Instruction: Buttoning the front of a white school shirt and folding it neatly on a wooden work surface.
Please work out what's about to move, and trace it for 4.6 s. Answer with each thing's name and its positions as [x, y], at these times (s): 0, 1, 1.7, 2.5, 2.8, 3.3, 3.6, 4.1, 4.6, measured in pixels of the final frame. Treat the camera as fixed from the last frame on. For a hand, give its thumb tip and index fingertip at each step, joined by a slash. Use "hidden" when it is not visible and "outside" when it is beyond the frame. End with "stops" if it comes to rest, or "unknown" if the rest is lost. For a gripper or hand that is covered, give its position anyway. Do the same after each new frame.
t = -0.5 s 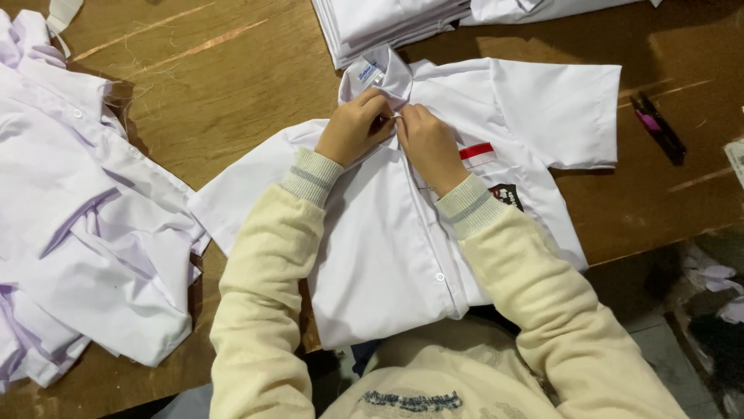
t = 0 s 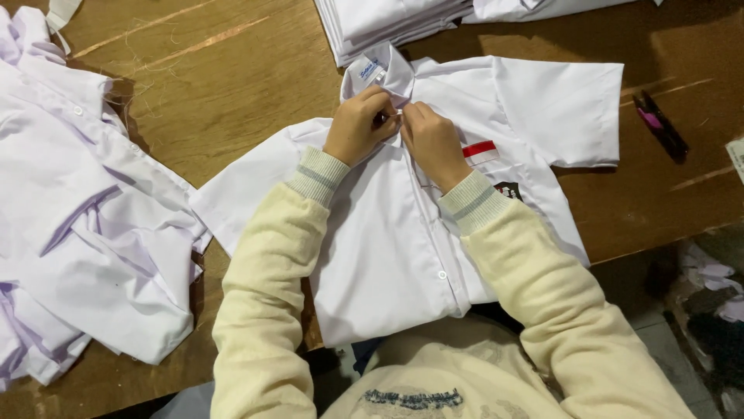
left hand: [398, 119]/[389, 114] [394, 115]/[392, 111] [393, 121]/[397, 111] [398, 125]/[399, 114] [400, 124]/[396, 117] [400, 119]/[402, 116] [407, 110]/[407, 111] [398, 118]/[389, 112] [400, 121]/[381, 106]
right hand: [405, 120]/[408, 121] [400, 115]/[408, 117] [409, 119]/[410, 118] [406, 118]/[411, 116] [415, 109]/[409, 115] [411, 110]/[410, 109] [416, 102]/[412, 105] [407, 111]/[405, 112] [404, 118]/[403, 113]

